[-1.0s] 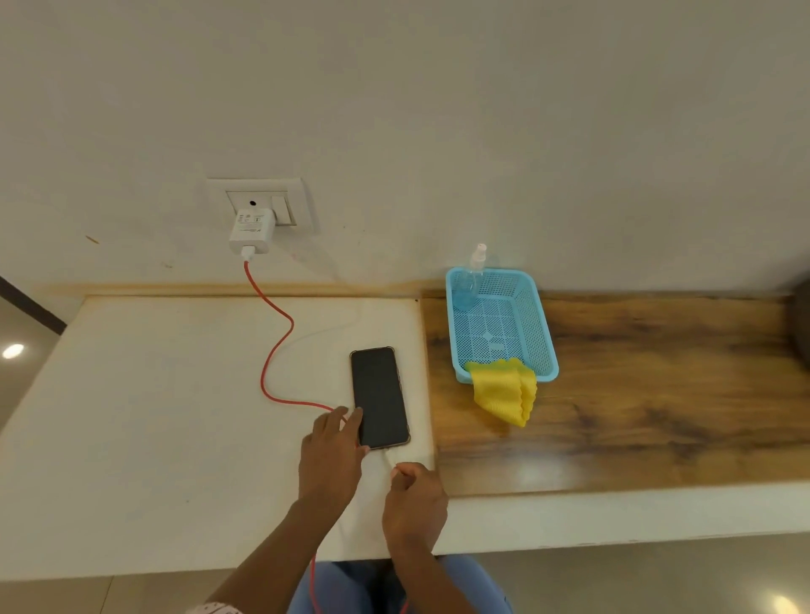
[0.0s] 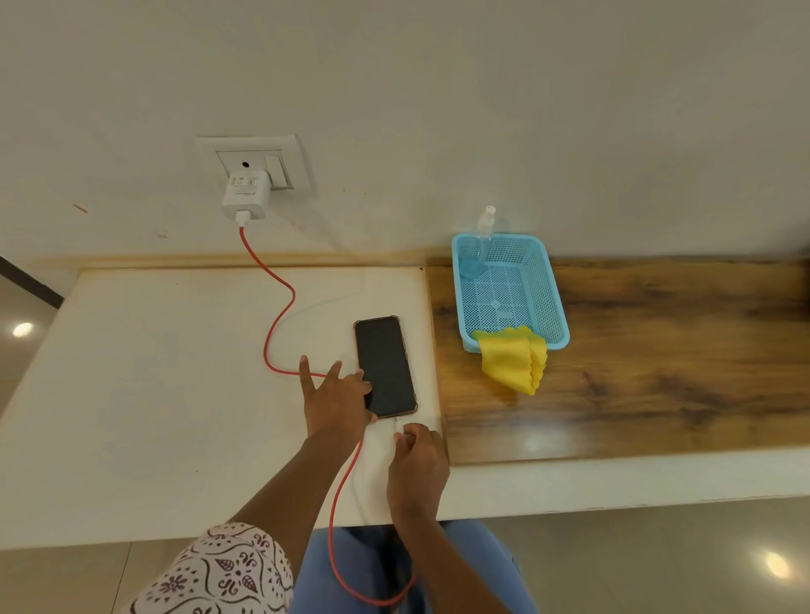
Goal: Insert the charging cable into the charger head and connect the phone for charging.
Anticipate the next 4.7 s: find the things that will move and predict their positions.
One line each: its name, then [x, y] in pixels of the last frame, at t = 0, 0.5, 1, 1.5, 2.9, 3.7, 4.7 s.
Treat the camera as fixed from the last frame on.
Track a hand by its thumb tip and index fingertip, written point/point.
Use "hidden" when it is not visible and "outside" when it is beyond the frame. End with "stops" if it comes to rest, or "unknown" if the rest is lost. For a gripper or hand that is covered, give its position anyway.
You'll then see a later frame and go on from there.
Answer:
red charging cable: [358, 448] [359, 447] [359, 447] [361, 444] [360, 441] [362, 415] [362, 417]
left hand: [377, 404]/[366, 372] [373, 403]/[364, 371] [368, 400]/[364, 375] [365, 398]/[358, 395] [375, 405]/[364, 382] [334, 239]/[278, 183] [384, 446]/[356, 441]
right hand: [403, 430]/[404, 425] [400, 428]/[398, 424] [398, 426]/[399, 420] [395, 424]/[395, 422] [393, 423]/[396, 423] stops

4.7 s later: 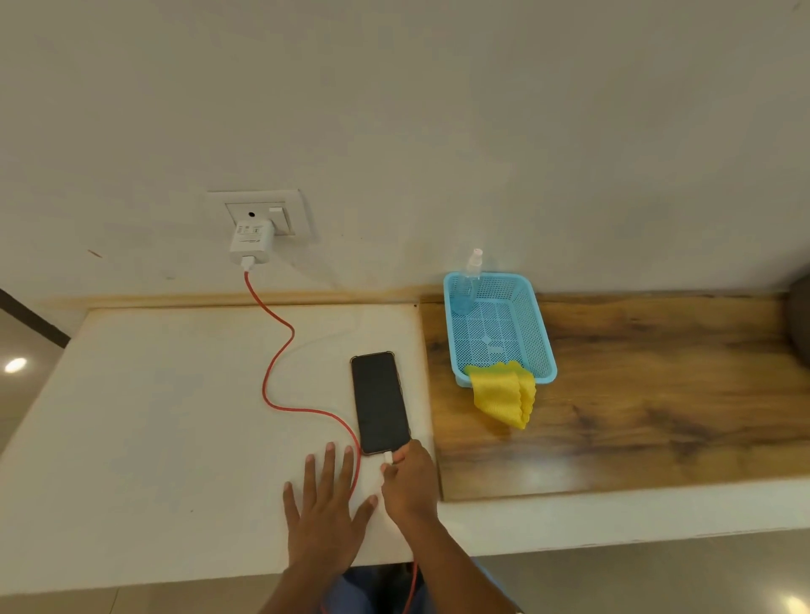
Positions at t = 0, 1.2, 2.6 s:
left hand: [379, 482]/[352, 477] [371, 499]/[340, 441] [351, 345]/[328, 360]
right hand: [385, 457]/[394, 451] [391, 474]/[421, 451] [409, 338]/[415, 361]

